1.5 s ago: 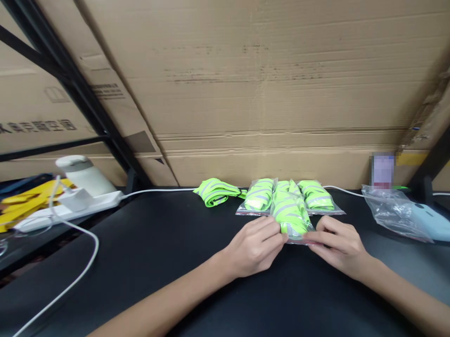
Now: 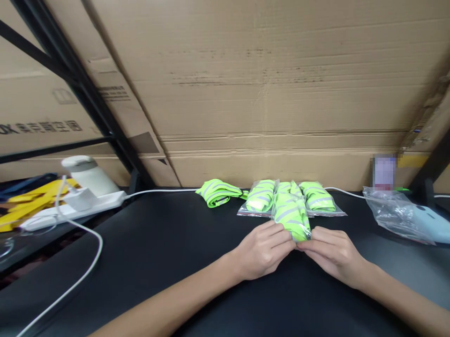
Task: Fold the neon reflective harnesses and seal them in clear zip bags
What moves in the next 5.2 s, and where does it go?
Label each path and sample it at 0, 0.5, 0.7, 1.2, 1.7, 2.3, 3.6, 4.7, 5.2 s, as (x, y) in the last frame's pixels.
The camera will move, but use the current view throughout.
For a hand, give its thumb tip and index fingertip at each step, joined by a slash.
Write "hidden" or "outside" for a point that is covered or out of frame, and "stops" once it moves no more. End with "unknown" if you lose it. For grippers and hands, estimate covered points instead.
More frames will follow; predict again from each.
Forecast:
bagged neon harness: (292, 220) (292, 221) (292, 220) (292, 222) (290, 221) (291, 222) (343, 201) stops
neon reflective harness with black buckles: (219, 193) (219, 193) (219, 193) (219, 193) (219, 193) (219, 193) (219, 193) (246, 192) (268, 224)
clear zip bag: (397, 214) (397, 214) (397, 214) (397, 214) (397, 214) (397, 214) (390, 214) (374, 208) (374, 208)
left hand: (293, 246)/(298, 247) (290, 242)/(289, 243) (289, 240)/(289, 239) (284, 245)/(286, 247) (289, 248)/(294, 248) (278, 245)/(284, 250) (270, 221)/(275, 214) (239, 186)/(248, 183) (252, 206)/(265, 218)
right hand: (307, 247)/(298, 247) (308, 242)/(302, 243) (309, 241)/(304, 242) (312, 243)/(312, 253) (305, 248)/(300, 249) (309, 245)/(300, 242) (368, 196)/(378, 190) (290, 234)/(296, 187) (260, 187)/(265, 193)

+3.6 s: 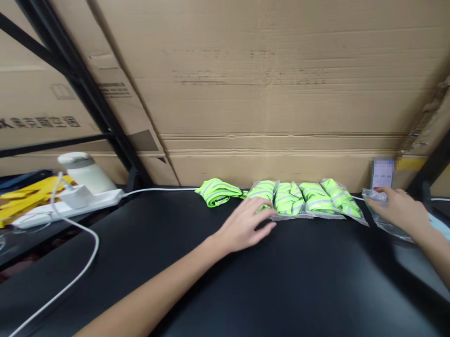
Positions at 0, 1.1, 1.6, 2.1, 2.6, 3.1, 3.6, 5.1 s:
neon reflective harness with black buckles: (219, 192) (247, 192) (269, 225) (279, 226) (290, 227) (288, 230) (286, 234) (289, 248)
clear zip bag: (388, 215) (375, 210) stops
left hand: (271, 222)/(275, 214) (241, 186)/(249, 183) (253, 206)/(266, 218) (240, 187)/(246, 197) (261, 258)/(249, 239) (239, 234)/(232, 237) (231, 239)/(222, 235) (240, 246)/(245, 249)
right hand: (367, 198)/(376, 192) (291, 235)/(297, 188) (262, 187)/(266, 193) unknown

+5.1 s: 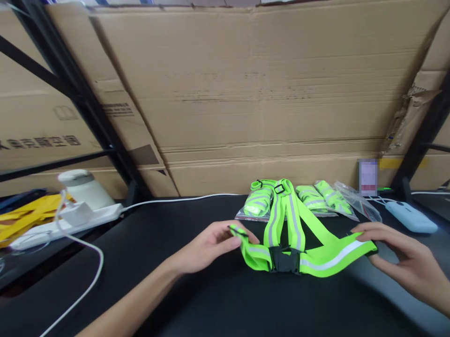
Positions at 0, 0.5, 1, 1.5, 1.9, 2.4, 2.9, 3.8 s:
neon reflective harness with black buckles: (288, 242) (297, 239) (293, 237) (289, 239) (287, 238) (289, 235) (293, 247) (298, 252)
left hand: (246, 242)/(250, 246) (318, 260)/(314, 254) (298, 258)/(304, 246) (283, 291)/(271, 261) (280, 276)/(278, 259) (279, 268)/(281, 256) (284, 256)/(281, 270) (292, 294)/(296, 276)
right hand: (367, 252)/(359, 242) (336, 233)/(336, 229) (307, 255)/(285, 243) (287, 265)/(275, 246) (295, 282)/(295, 261) (307, 283)/(296, 258) (308, 260)/(305, 260) (312, 289)/(303, 269)

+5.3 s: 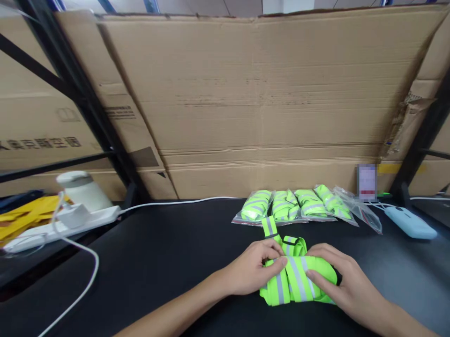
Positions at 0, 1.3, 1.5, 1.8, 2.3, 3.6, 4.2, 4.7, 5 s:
neon reflective harness with black buckles: (295, 276) (293, 253) (291, 251) (289, 254) (293, 236) (291, 254) (310, 252) (314, 249) (316, 246)
clear zip bag: (360, 210) (360, 210) (360, 210) (360, 210) (360, 210) (284, 200) (283, 200) (282, 199) (279, 200)
left hand: (290, 258)/(280, 277) (280, 242)/(283, 238) (280, 251)/(281, 236) (286, 270)/(288, 240) (297, 249)/(295, 212) (276, 209)/(280, 210) (278, 223)/(287, 213) (278, 230)/(298, 220) (289, 236)/(305, 227)
right hand: (310, 273)/(304, 263) (311, 271)/(304, 245) (314, 267)/(299, 244) (306, 266)/(296, 246) (290, 252)/(291, 216) (298, 257)/(280, 242) (296, 238)/(293, 243) (300, 229)/(297, 235) (303, 226)/(296, 224)

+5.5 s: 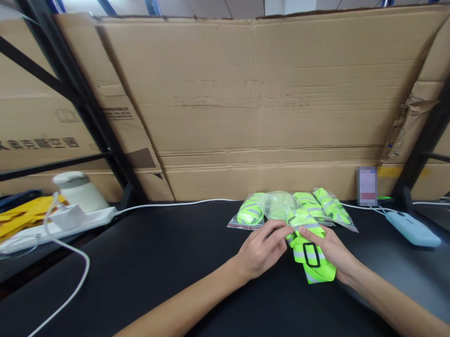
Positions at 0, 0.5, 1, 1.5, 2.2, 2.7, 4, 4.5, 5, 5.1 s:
neon reflective harness with black buckles: (311, 250) (311, 247) (307, 250) (294, 236) (287, 236) (282, 232) (280, 230) (277, 233) stops
clear zip bag: (280, 210) (287, 213) (289, 215) (288, 222) (284, 225) (281, 226) (280, 235) stops
left hand: (280, 236)/(293, 229) (292, 247)/(301, 245) (319, 288)/(314, 241) (293, 248)/(293, 227) (283, 237)/(279, 237) (272, 232)/(273, 242) (264, 254)/(272, 253) (260, 261)/(269, 256) (247, 263)/(261, 260) (249, 262)/(261, 259)
right hand: (299, 226)/(295, 224) (301, 225)/(297, 223) (301, 228)/(297, 223) (303, 227)/(299, 213) (291, 244)/(290, 225) (294, 239)/(289, 224) (301, 259)/(293, 250) (303, 263)/(293, 262) stops

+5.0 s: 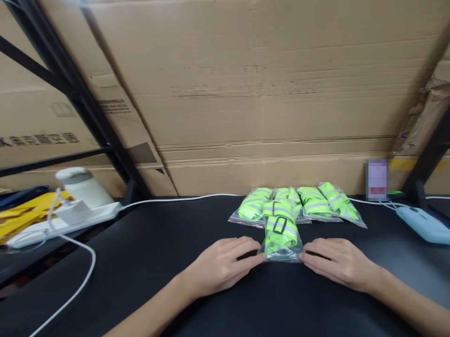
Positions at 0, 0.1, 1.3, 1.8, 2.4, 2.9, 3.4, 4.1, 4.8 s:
left hand: (252, 260)/(266, 256) (253, 259)/(266, 255) (260, 254)/(265, 252) (265, 258)/(271, 259) (272, 259)/(275, 261) (274, 261)/(279, 258) (279, 261)/(283, 260) (283, 262)/(288, 263) (272, 258)/(275, 261)
right hand: (312, 261)/(302, 259) (313, 260)/(301, 258) (317, 250)/(309, 249) (313, 252)/(306, 254) (308, 255)/(303, 257) (304, 257)/(298, 259) (301, 258)/(296, 260) (294, 261)/(291, 263) (307, 253)/(299, 256)

